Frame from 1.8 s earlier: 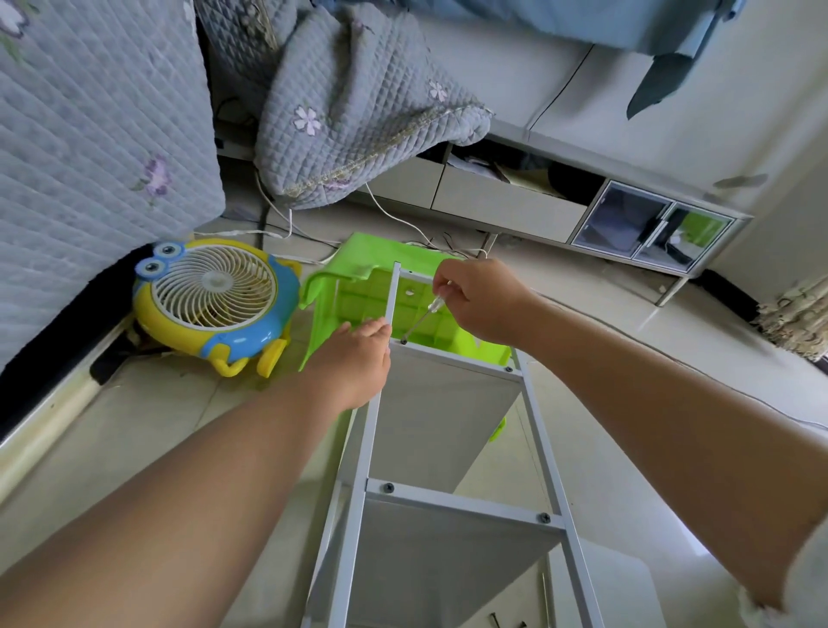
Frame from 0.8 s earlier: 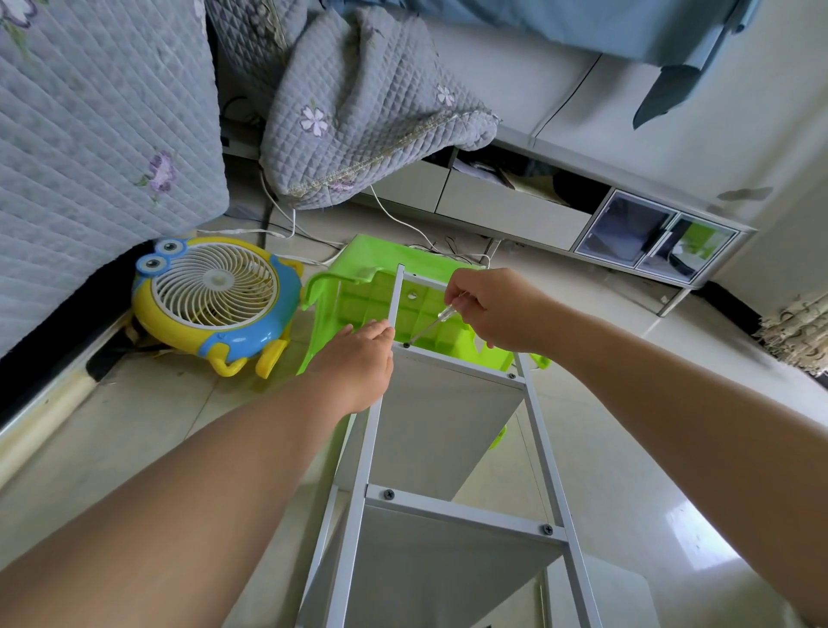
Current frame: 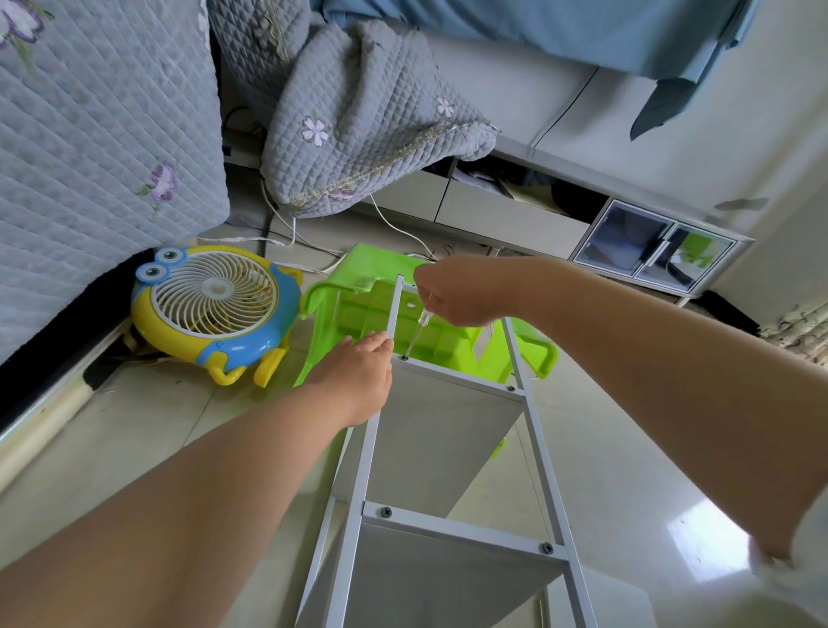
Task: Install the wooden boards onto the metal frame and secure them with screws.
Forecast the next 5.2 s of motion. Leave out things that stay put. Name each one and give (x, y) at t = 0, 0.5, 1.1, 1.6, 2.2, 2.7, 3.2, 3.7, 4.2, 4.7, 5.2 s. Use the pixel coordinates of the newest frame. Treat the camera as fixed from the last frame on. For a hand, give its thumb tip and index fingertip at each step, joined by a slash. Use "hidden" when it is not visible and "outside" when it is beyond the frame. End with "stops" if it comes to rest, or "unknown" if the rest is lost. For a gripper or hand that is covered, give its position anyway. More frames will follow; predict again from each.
white metal shelf frame with boards: (446, 523) (446, 523) (446, 523) (446, 523) (446, 523) (446, 566) (503, 604) (512, 623) outside (531, 618) (419, 611)
clear-handled screwdriver: (423, 321) (429, 324) (430, 324) (433, 323) (435, 328) (589, 455) outside outside outside outside outside
left hand: (386, 354)/(391, 326) (387, 358)/(391, 329) (388, 359)/(392, 331) (388, 360)/(395, 334) (386, 356)/(398, 335) (397, 372)/(390, 357) (575, 479)/(552, 414) (541, 479)/(528, 410) (541, 475)/(517, 432) (541, 502)/(518, 442) (533, 500)/(524, 495)
right hand: (428, 288)/(429, 295) (437, 300)/(444, 307) (437, 300)/(438, 297) (430, 303)/(441, 311) (450, 298)/(455, 320) (618, 462)/(601, 454) outside outside outside outside outside

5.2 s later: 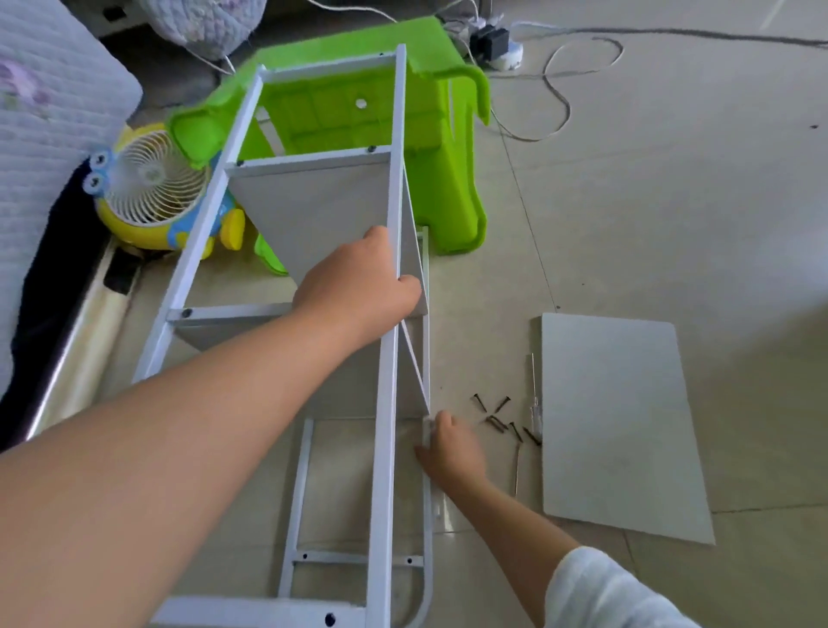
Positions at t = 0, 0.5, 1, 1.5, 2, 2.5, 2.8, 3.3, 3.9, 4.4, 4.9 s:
white metal shelf frame with boards: (336, 382) (323, 376) (297, 420) (228, 478) (273, 501) (283, 499) (275, 509) (278, 505) (273, 510) (310, 502) (393, 453)
left hand: (398, 264)/(376, 261) (390, 280)/(370, 276) (260, 327)/(262, 306) (106, 377)/(114, 370) (141, 465)/(160, 442) (141, 464)/(149, 484) (128, 479)/(128, 495) (128, 477)/(133, 496) (120, 480)/(127, 491) (159, 453)/(182, 471) (291, 425)/(319, 445)
right hand: (417, 440)/(433, 425) (434, 449)/(426, 450) (429, 444)/(422, 426) (411, 444)/(409, 471) (418, 429)/(426, 447) (417, 412)/(422, 433) (390, 414)/(414, 430) (402, 444)/(424, 451) (383, 432)/(410, 445) (442, 395)/(463, 435) (365, 361)/(383, 419)

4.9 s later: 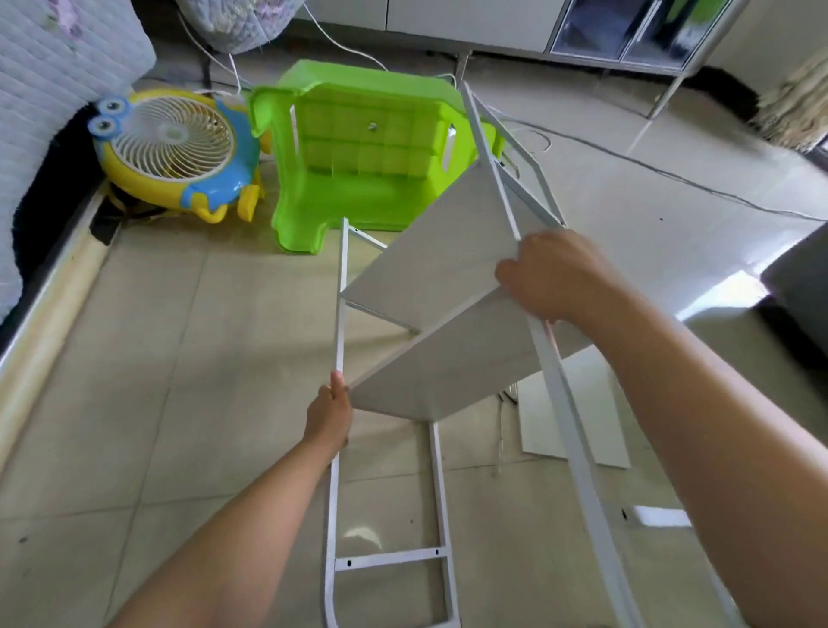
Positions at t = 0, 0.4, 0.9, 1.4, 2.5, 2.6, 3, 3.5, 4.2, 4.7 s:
white metal shelf frame with boards: (472, 356) (408, 366) (354, 374) (382, 364) (401, 362) (404, 368) (402, 376) (405, 369) (401, 360) (403, 361)
left hand: (337, 366)/(345, 393) (311, 392)/(323, 416) (243, 390)/(242, 408) (237, 288)/(246, 289) (351, 297)/(348, 308) (349, 298)/(349, 302) (344, 308)/(343, 312) (338, 306)/(334, 311) (311, 295)/(305, 294) (316, 297)/(311, 291)
right hand: (507, 262)/(531, 288) (347, 289)/(343, 288) (322, 296)/(311, 304) (356, 286)/(353, 312) (445, 316)/(444, 299) (461, 322)/(457, 302) (465, 333)/(464, 312) (477, 311)/(462, 299) (509, 300)/(486, 285) (508, 301)/(513, 314)

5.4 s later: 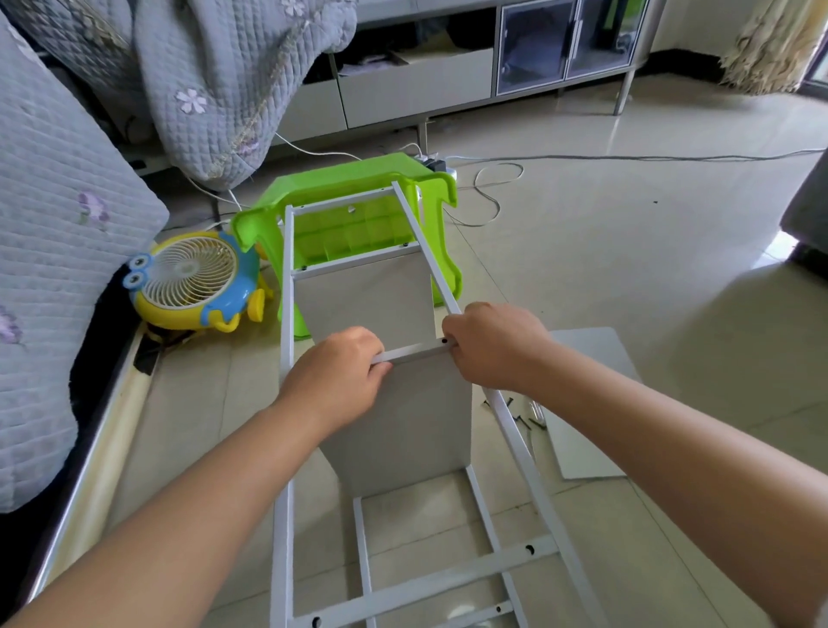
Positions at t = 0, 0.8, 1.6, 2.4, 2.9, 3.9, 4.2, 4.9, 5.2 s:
black screw: hidden hidden hidden (467, 275) (445, 324) (438, 338) (434, 336) (442, 335) (442, 336)
left hand: (387, 349)/(376, 347) (414, 371)/(398, 305) (414, 362)/(396, 303) (412, 342)/(398, 297) (411, 347)/(400, 298) (409, 348)/(401, 298) (409, 347)/(400, 301) (372, 325)/(352, 300) (373, 324)/(356, 299)
right hand: (460, 334)/(453, 338) (542, 384)/(545, 401) (529, 430)/(524, 429) (473, 265)/(459, 253) (450, 314)/(436, 313) (436, 324)/(424, 333) (438, 323)/(416, 326) (441, 322)/(419, 286) (523, 396)/(527, 408)

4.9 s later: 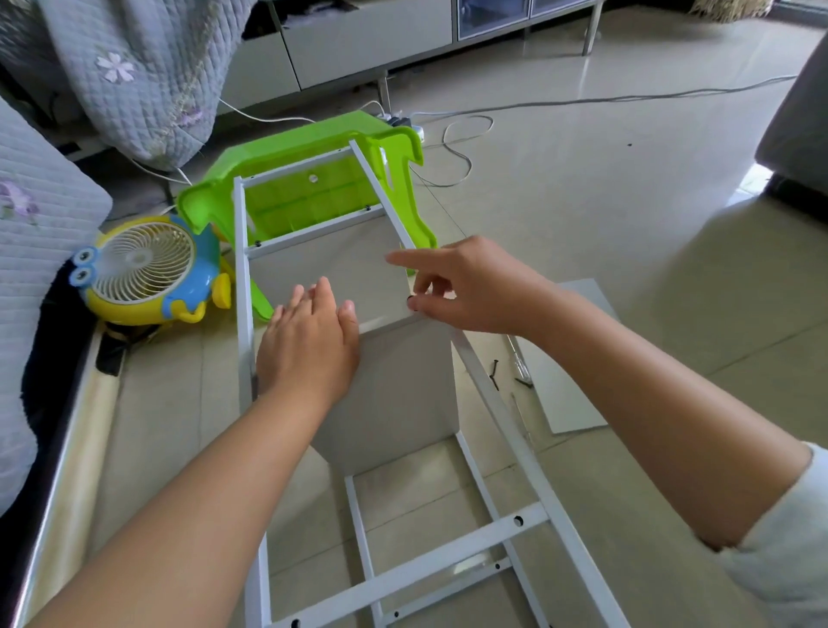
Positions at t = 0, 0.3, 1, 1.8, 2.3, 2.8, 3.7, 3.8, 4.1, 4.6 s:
clear-handled screwdriver: (521, 421) (521, 421) (524, 355) (438, 226) (408, 236) (397, 240) (387, 243) (386, 247) (388, 243) (366, 240)
left hand: (338, 300)/(315, 274) (339, 298)/(318, 273) (344, 301)/(311, 266) (343, 310)/(258, 290) (344, 311)/(259, 290) (349, 313)/(253, 290) (349, 316)/(254, 296) stops
right hand: (410, 289)/(383, 251) (507, 357)/(511, 369) (526, 355)/(531, 361) (461, 164)/(450, 195) (424, 179)/(431, 206) (377, 204)/(409, 218) (383, 194)/(394, 204) (372, 211)/(385, 211) (390, 216)/(401, 212) (373, 204)/(389, 218)

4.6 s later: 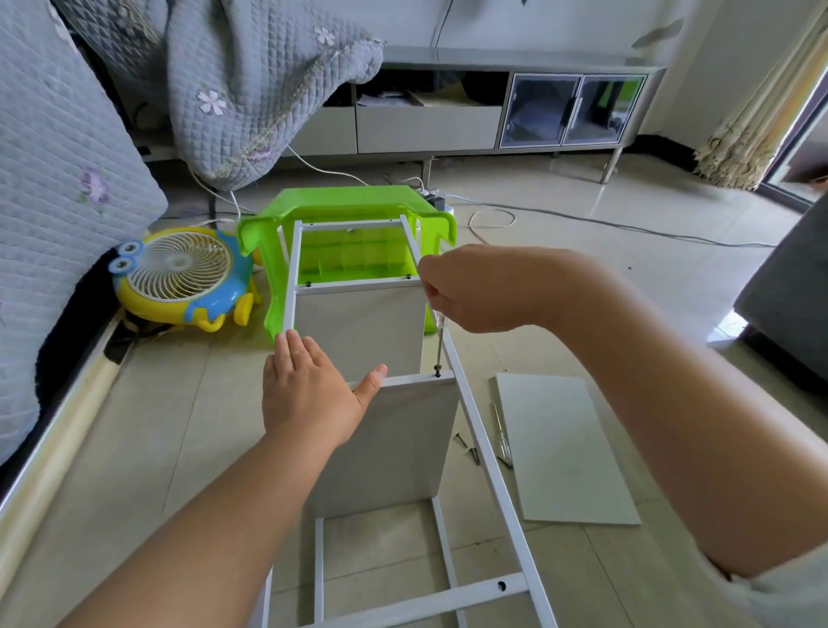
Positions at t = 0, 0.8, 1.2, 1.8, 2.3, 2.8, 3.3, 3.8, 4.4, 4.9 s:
clear-handled screwdriver: (441, 321) (449, 316) (460, 325) (450, 322) (455, 319) (454, 322) (456, 325) (469, 328) (459, 335) (462, 326)
right hand: (433, 285)/(444, 299) (413, 284)/(450, 282) (413, 303)/(481, 301) (409, 284)/(470, 298) (425, 281)/(471, 295) (426, 296)/(461, 294) (451, 315)/(455, 319) (461, 316)/(479, 322) (461, 315)/(472, 325) (452, 308)/(479, 328)

